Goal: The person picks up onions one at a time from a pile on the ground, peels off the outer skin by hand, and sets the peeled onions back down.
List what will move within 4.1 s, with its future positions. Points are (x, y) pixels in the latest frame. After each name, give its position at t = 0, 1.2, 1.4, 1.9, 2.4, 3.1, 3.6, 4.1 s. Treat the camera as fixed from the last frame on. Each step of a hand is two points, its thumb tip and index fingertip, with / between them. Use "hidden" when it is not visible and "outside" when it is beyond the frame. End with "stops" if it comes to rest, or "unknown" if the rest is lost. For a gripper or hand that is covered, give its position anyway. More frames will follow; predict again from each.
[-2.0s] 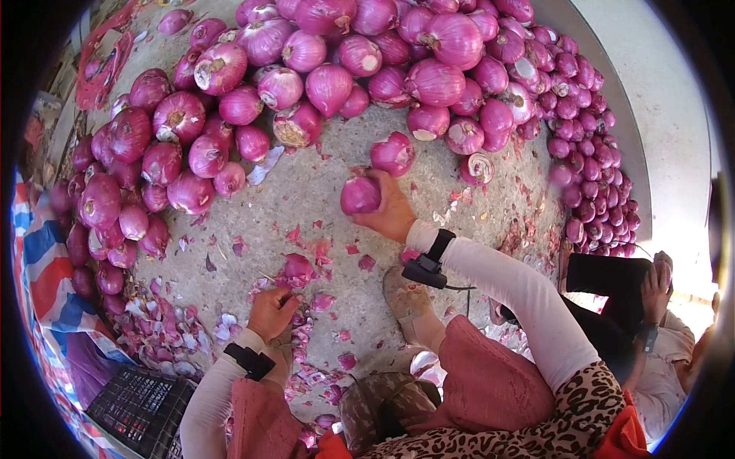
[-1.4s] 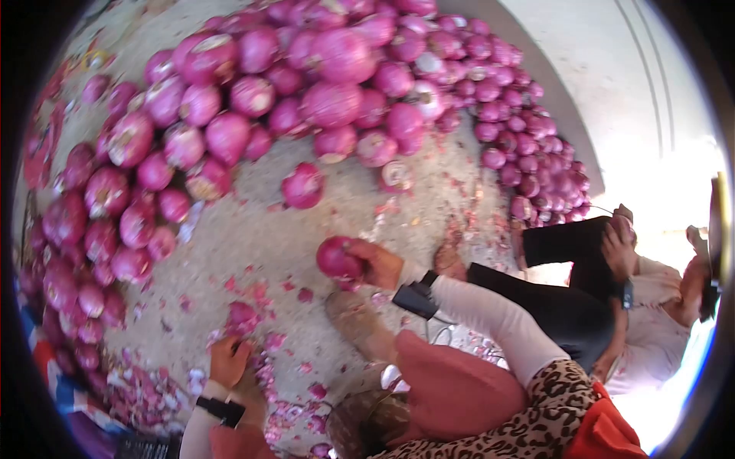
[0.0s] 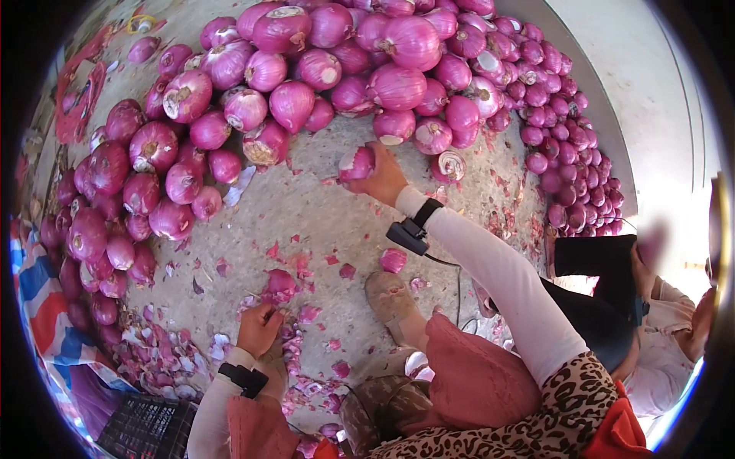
red onion with ragged skin: (357, 164) (630, 159) hidden hidden hidden hidden hidden hidden
left hand: (280, 312)/(273, 321) (278, 312)/(273, 319) (278, 312)/(272, 319) (279, 313)/(272, 320) (279, 312)/(274, 316) (280, 313)/(271, 319) (292, 317)/(293, 305) (275, 302)/(276, 288)
right hand: (347, 184)/(372, 142) (595, 171)/(593, 163) (487, 214)/(482, 206) (390, 275)/(385, 261) (390, 284)/(385, 274) (381, 280)/(381, 288) stops

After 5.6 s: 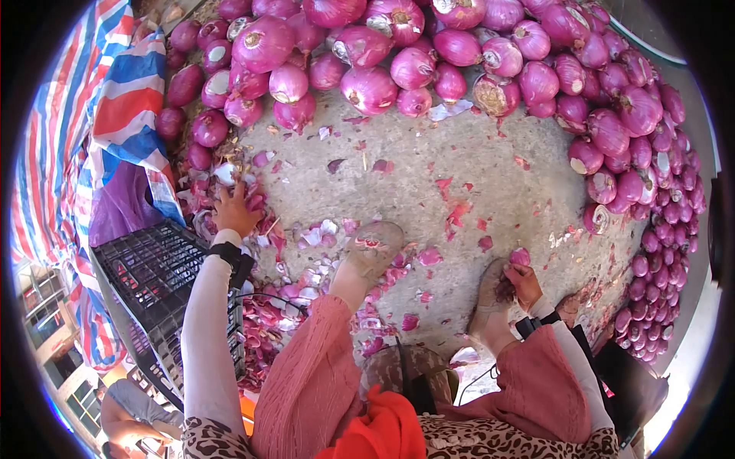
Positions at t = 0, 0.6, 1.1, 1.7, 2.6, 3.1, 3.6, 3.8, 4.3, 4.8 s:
heap of loose onion peels: (235, 215) (272, 304) (266, 329) (270, 333) (277, 340) (267, 326) (274, 326) stops
left hand: (259, 215)/(241, 181) (277, 289)/(279, 277) (282, 354)/(280, 347) (327, 256)/(329, 225) (264, 240)/(243, 228) (282, 311)/(266, 299) (296, 301)/(288, 300) (297, 261)/(291, 260) (291, 104)/(258, 94) (314, 81)/(268, 87)

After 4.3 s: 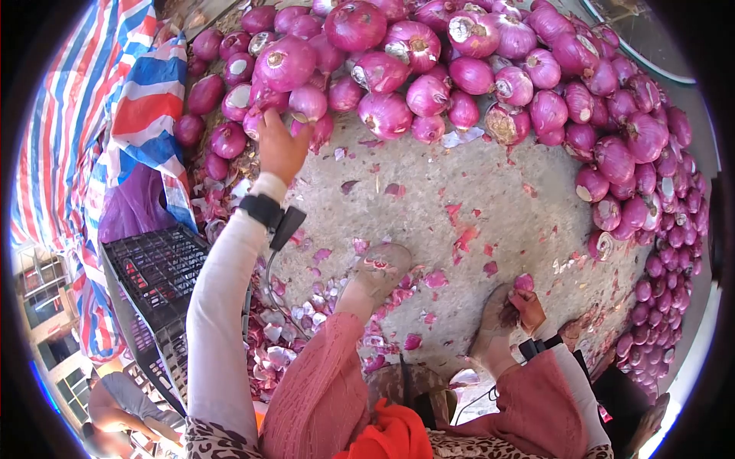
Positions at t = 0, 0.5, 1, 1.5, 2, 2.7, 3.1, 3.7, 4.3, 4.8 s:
large red onion with white cut end: (285, 63) (285, 63) (307, 91) (309, 102) (306, 106) (293, 108) (301, 128) (416, 214) (392, 221) (392, 221)
smooth pink onion: (256, 123) (256, 123) (256, 123) (256, 123) (256, 123) (256, 123) (256, 123) (256, 123) (249, 158) (253, 166)
pale pink tapered onion: (308, 102) (310, 99) (341, 122) (353, 155) (356, 164) stops
left hand: (310, 125)/(278, 112) (333, 104)/(288, 105) (354, 145)/(320, 108) (352, 178)/(337, 136) (347, 176)/(328, 144) (314, 113)/(261, 95) (317, 133)/(270, 111) (407, 237)/(411, 187) (264, 163)/(235, 145) (270, 164)/(231, 163)

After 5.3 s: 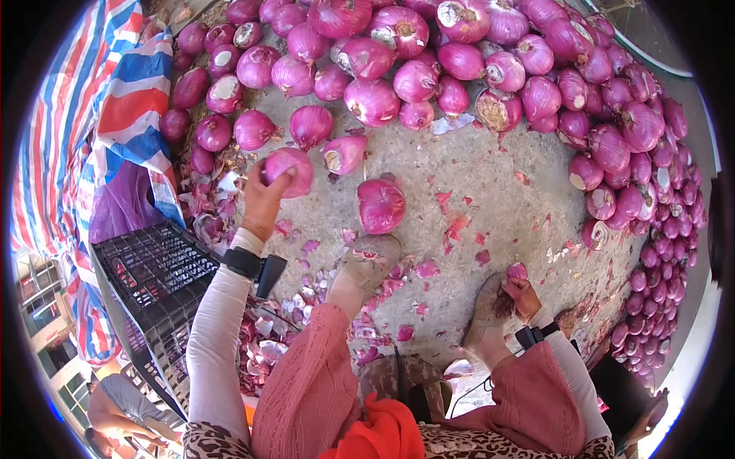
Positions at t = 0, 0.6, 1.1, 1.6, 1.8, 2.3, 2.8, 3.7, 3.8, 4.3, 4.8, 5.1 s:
large red onion with white cut end: (380, 205) (380, 205) (380, 205) (394, 203) (394, 204) (399, 205) (399, 205) (480, 247) (513, 259) (543, 254) (539, 257) (525, 281)
smooth pink onion: (287, 172) (402, 189) (478, 294) (492, 296) (497, 301) (560, 286) (696, 319) hidden hidden hidden hidden hidden
left hand: (290, 171)/(272, 160) (385, 172)/(394, 167) (472, 290)/(474, 264) (393, 223)/(378, 173) (395, 226)/(370, 174) (390, 224)/(381, 173) (389, 225)/(383, 172) (455, 268)/(458, 206) (482, 285)/(492, 220) (478, 269)/(482, 242) (437, 242)/(435, 233) (363, 172)/(362, 133)
right hand: (503, 282)/(501, 289) (505, 283)/(500, 285) (509, 293)/(465, 274) (509, 297)/(486, 276) (510, 297)/(488, 278) (568, 287)/(552, 271) (647, 299)/(650, 299) (504, 292)/(496, 252) (512, 288)/(495, 238) (542, 275)/(519, 225) (556, 253)/(509, 241) (541, 284)/(513, 255)

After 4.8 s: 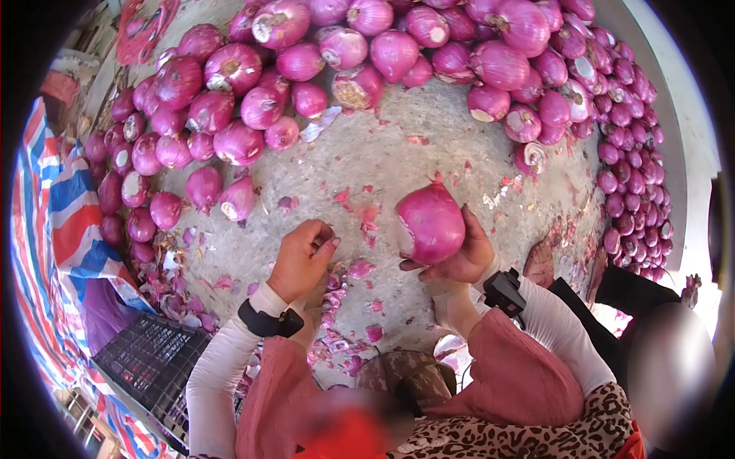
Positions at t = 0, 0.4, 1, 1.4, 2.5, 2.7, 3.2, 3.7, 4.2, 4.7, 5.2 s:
large red onion with white cut end: (431, 225) (434, 253) (572, 220) (696, 205) hidden hidden hidden hidden hidden hidden hidden
pale pink tapered onion: (238, 199) (238, 199) (241, 194) (239, 194) (412, 261) (420, 265) (451, 269) (452, 275) (445, 290) (438, 297) (439, 285)
red onion with tan root end: (204, 187) (204, 187) (204, 187) (204, 187) (204, 187) (204, 187) (204, 187) (206, 182) (345, 250) (402, 265) (405, 258)
left hand: (335, 247)/(330, 240) (252, 211)/(233, 179) (247, 208)/(221, 182) (245, 209)/(221, 183) (389, 274)/(393, 248) (386, 274)/(389, 262) (233, 202)/(202, 182) (218, 185)/(190, 170) (327, 227)/(351, 228) (394, 252)/(401, 244) (384, 257)/(388, 234)
right hand: (468, 205)/(412, 215) (466, 244)/(431, 224) (589, 219)/(573, 205) (630, 213)/(629, 204) (434, 280)/(399, 243) (444, 264)/(402, 241) (459, 235)/(438, 250) (459, 239)/(442, 259) (434, 266)/(406, 249) (420, 274)/(398, 242) (430, 254)/(408, 227)

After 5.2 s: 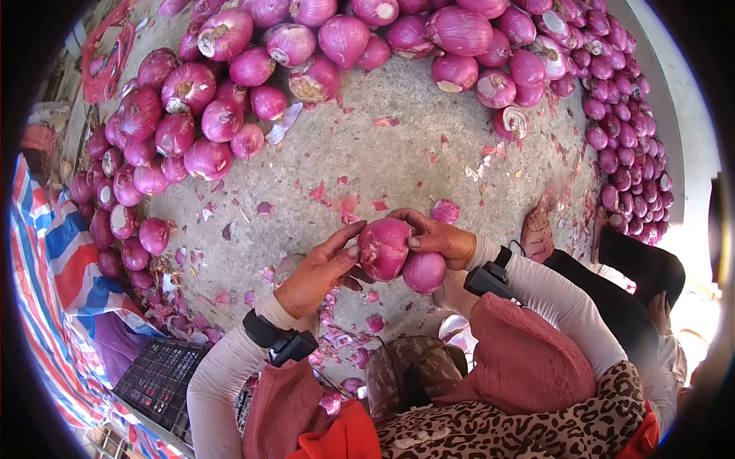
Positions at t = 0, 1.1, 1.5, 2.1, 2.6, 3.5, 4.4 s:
pale pink tapered onion: (424, 271) (410, 255) (414, 247) (413, 251) (412, 254) (417, 279) (421, 287)
red onion with tan root end: (384, 248) (365, 254) (368, 246) (367, 251) (367, 251) (373, 237) (373, 248)
left hand: (358, 251)/(363, 225) (350, 288)/(352, 223) (365, 282)/(355, 216) (361, 279)/(355, 223) (362, 273)/(354, 226) (362, 260)/(346, 227) (346, 266)/(344, 239)
right hand: (408, 241)/(385, 215) (393, 283)/(367, 215) (398, 272)/(375, 204) (399, 275)/(372, 215) (397, 275)/(373, 211) (394, 247)/(377, 212) (388, 261)/(377, 218)

